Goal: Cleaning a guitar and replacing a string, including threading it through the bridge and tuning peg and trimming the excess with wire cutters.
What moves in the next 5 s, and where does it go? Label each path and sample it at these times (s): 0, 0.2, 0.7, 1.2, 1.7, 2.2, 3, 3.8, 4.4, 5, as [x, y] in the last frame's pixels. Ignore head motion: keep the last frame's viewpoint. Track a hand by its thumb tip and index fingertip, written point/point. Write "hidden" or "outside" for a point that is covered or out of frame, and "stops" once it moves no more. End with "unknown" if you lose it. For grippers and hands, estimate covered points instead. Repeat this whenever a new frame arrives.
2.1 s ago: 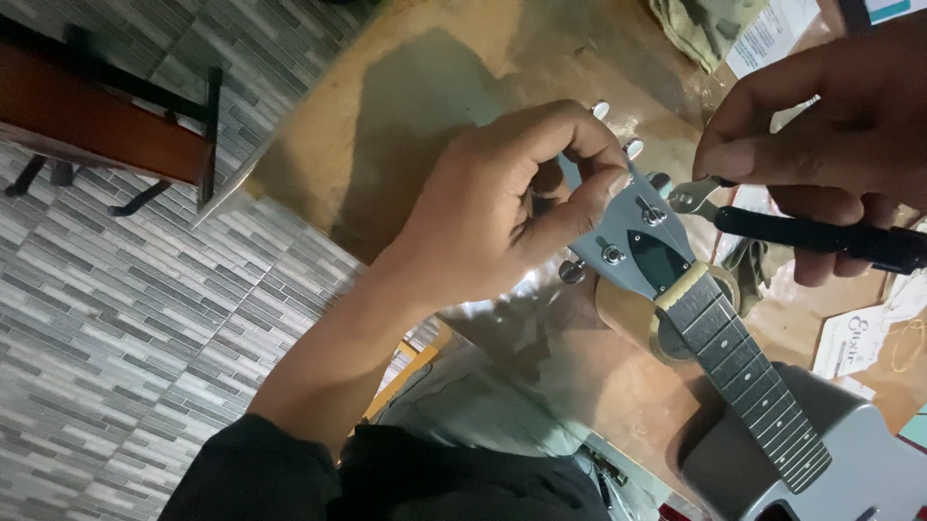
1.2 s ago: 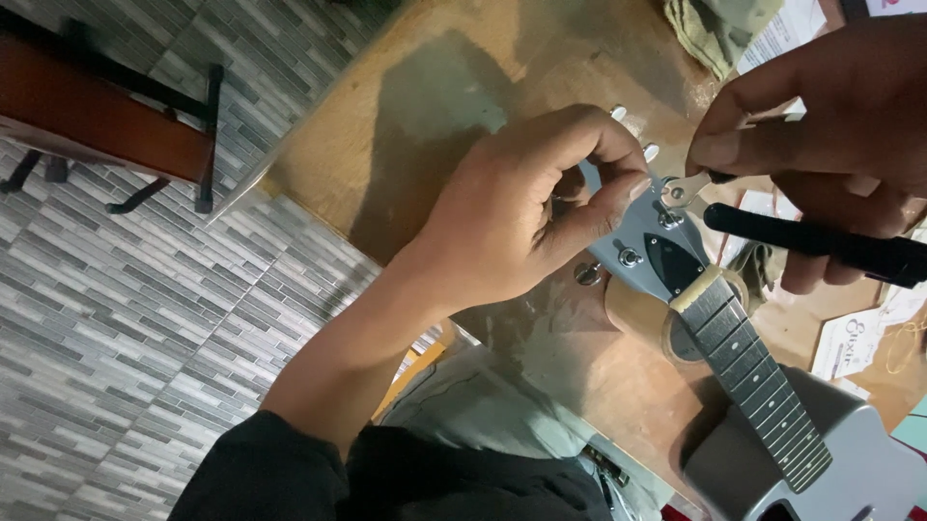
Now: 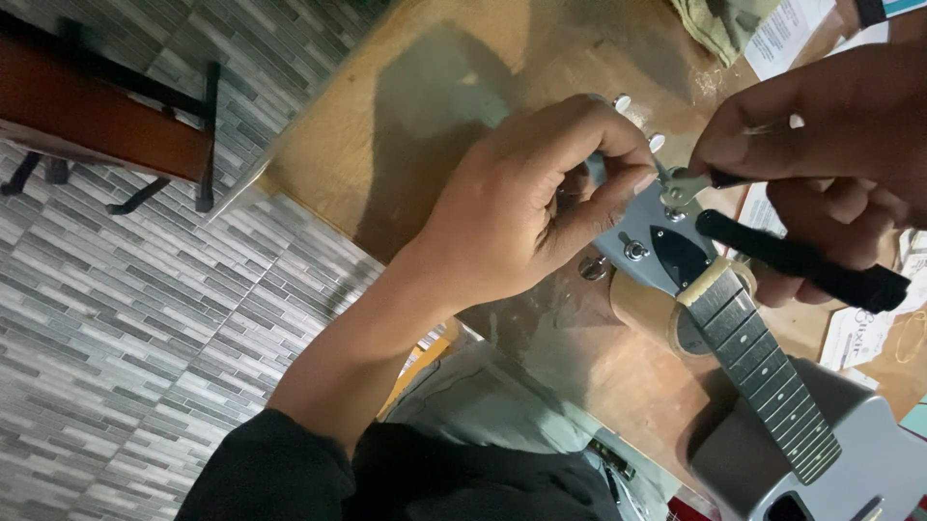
black wire cutters with string winder: [759, 224] [749, 220] [755, 218] [754, 186] outside [812, 278] [881, 292] [846, 294] stops
thin steel guitar string: [659, 168] [660, 165] [659, 162] hidden hidden hidden hidden hidden outside outside
left hand: [634, 176]/[631, 184] [635, 173]/[630, 188] [638, 176]/[632, 182] [636, 164]/[632, 166] [643, 170]/[623, 158] [829, 188]/[805, 192] [894, 224]/[877, 219] outside outside outside
right hand: [693, 146]/[689, 189] [681, 139]/[678, 182] [698, 149]/[698, 190] [688, 141]/[699, 168] [912, 261]/outside [823, 291]/[820, 278] [904, 307]/[913, 296] outside outside outside/[892, 520]

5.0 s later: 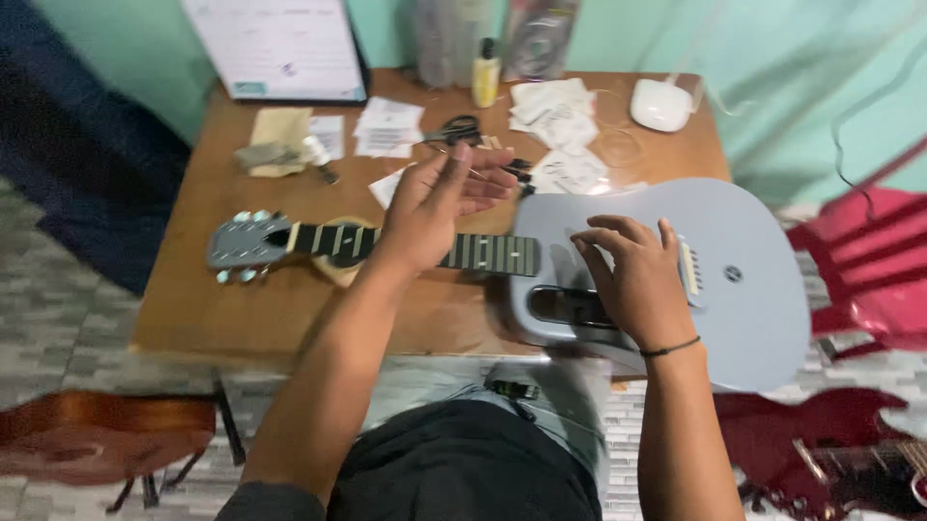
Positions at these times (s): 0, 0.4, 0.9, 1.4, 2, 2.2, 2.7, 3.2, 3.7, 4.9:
thin steel guitar string: [500, 188] [389, 206] [288, 232] [252, 234] [218, 243] [221, 230] [241, 222] [252, 237] [257, 233] [261, 218]
left hand: [460, 144]/[505, 156] [345, 181]/[395, 174] [221, 211]/[271, 200] [181, 227]/[197, 218] [189, 240]/[199, 252] [183, 226]/[195, 236] [210, 217]/[219, 220] [232, 232]/[243, 239] [243, 229]/[247, 224] [230, 221]/[233, 217]
right hand: [577, 247]/[576, 243] [421, 235]/[421, 241] [322, 236]/[325, 240] [297, 238]/[299, 240] [242, 240]/[245, 246] [245, 229]/[247, 234] [266, 231]/[276, 233] [264, 240]/[271, 246] [271, 244]/[268, 245] [279, 211]/[290, 213]

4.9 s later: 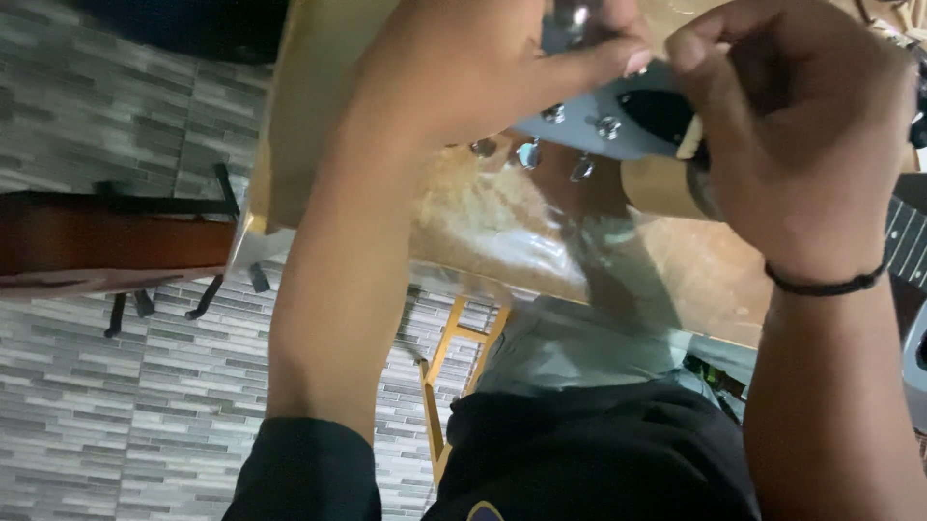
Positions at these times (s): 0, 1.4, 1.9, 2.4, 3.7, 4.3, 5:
thin steel guitar string: [660, 61] [672, 50] [673, 45] [656, 55] [680, 85] [697, 89] [720, 77]
right hand: [668, 45]/[686, 61] [705, 22]/[720, 72] [705, 24]/[708, 60] [673, 30]/[674, 63] [751, 118]/[740, 100] [717, 170]/[733, 121] [733, 176]/[756, 92]

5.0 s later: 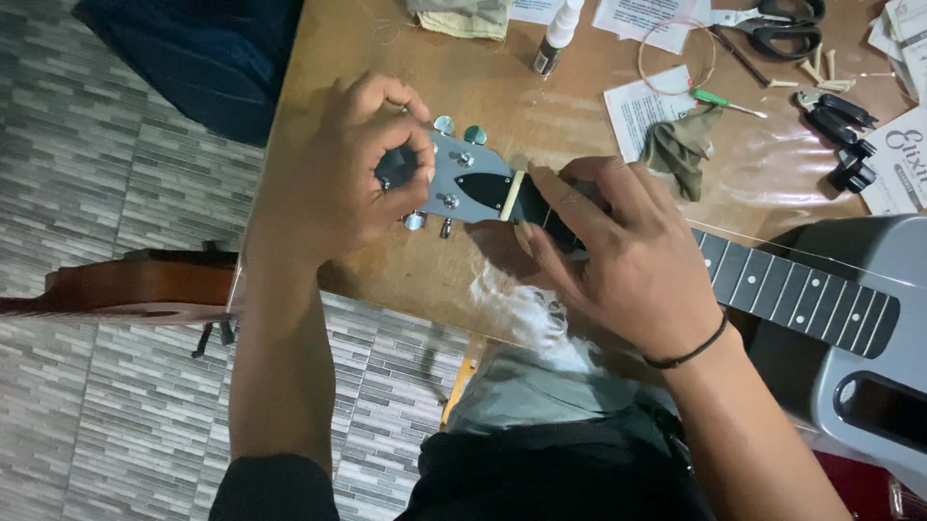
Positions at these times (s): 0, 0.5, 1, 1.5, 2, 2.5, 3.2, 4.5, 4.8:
thin steel guitar string: [501, 165] [501, 165] [495, 167] [495, 170] [525, 179] [602, 200] [728, 245] [729, 264] [624, 231]
left hand: [429, 176]/[418, 175] [418, 180]/[414, 175] [421, 169]/[415, 165] [455, 167]/[443, 156] [441, 167]/[435, 171] [456, 177]/[449, 171] [709, 251]/[701, 242] [626, 237]/[621, 233] [585, 220]/[582, 220]
right hand: [521, 235]/[534, 173] [559, 196]/[539, 171] [519, 221]/[526, 180] [517, 229]/[524, 180] [588, 228]/[582, 202] [717, 245]/[715, 236] [742, 252]/[748, 251] [836, 306]/[847, 293] [666, 254]/[673, 242]

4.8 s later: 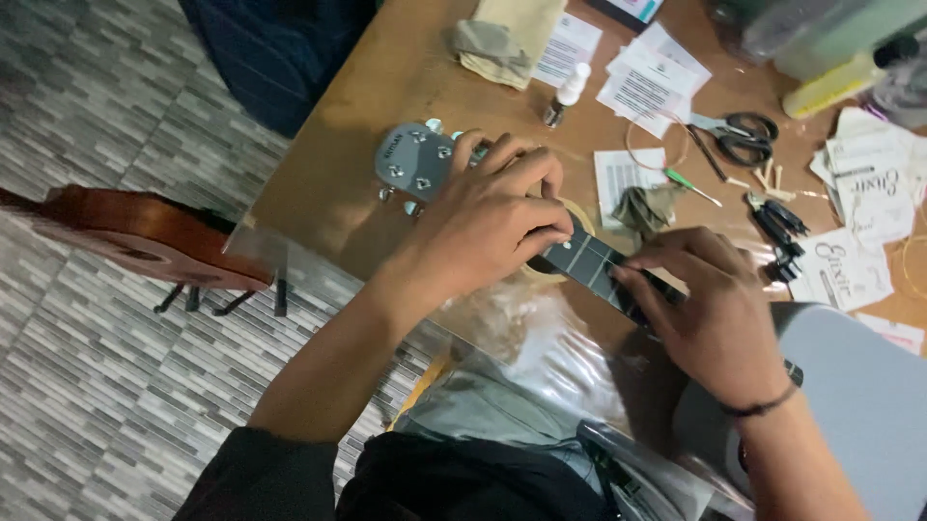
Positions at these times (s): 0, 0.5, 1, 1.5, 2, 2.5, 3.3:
thin steel guitar string: [594, 249] [524, 193] [498, 177] [486, 168] stops
left hand: [564, 232]/[561, 232] [487, 192]/[498, 152] [461, 166]/[460, 167] [441, 163]/[434, 171] [433, 157]/[428, 159] stops
right hand: [624, 276]/[632, 269] [536, 205]/[547, 202] [531, 190]/[528, 187] [526, 184]/[508, 177] [542, 203]/[515, 179] [531, 191]/[525, 172] [533, 196]/[518, 182]

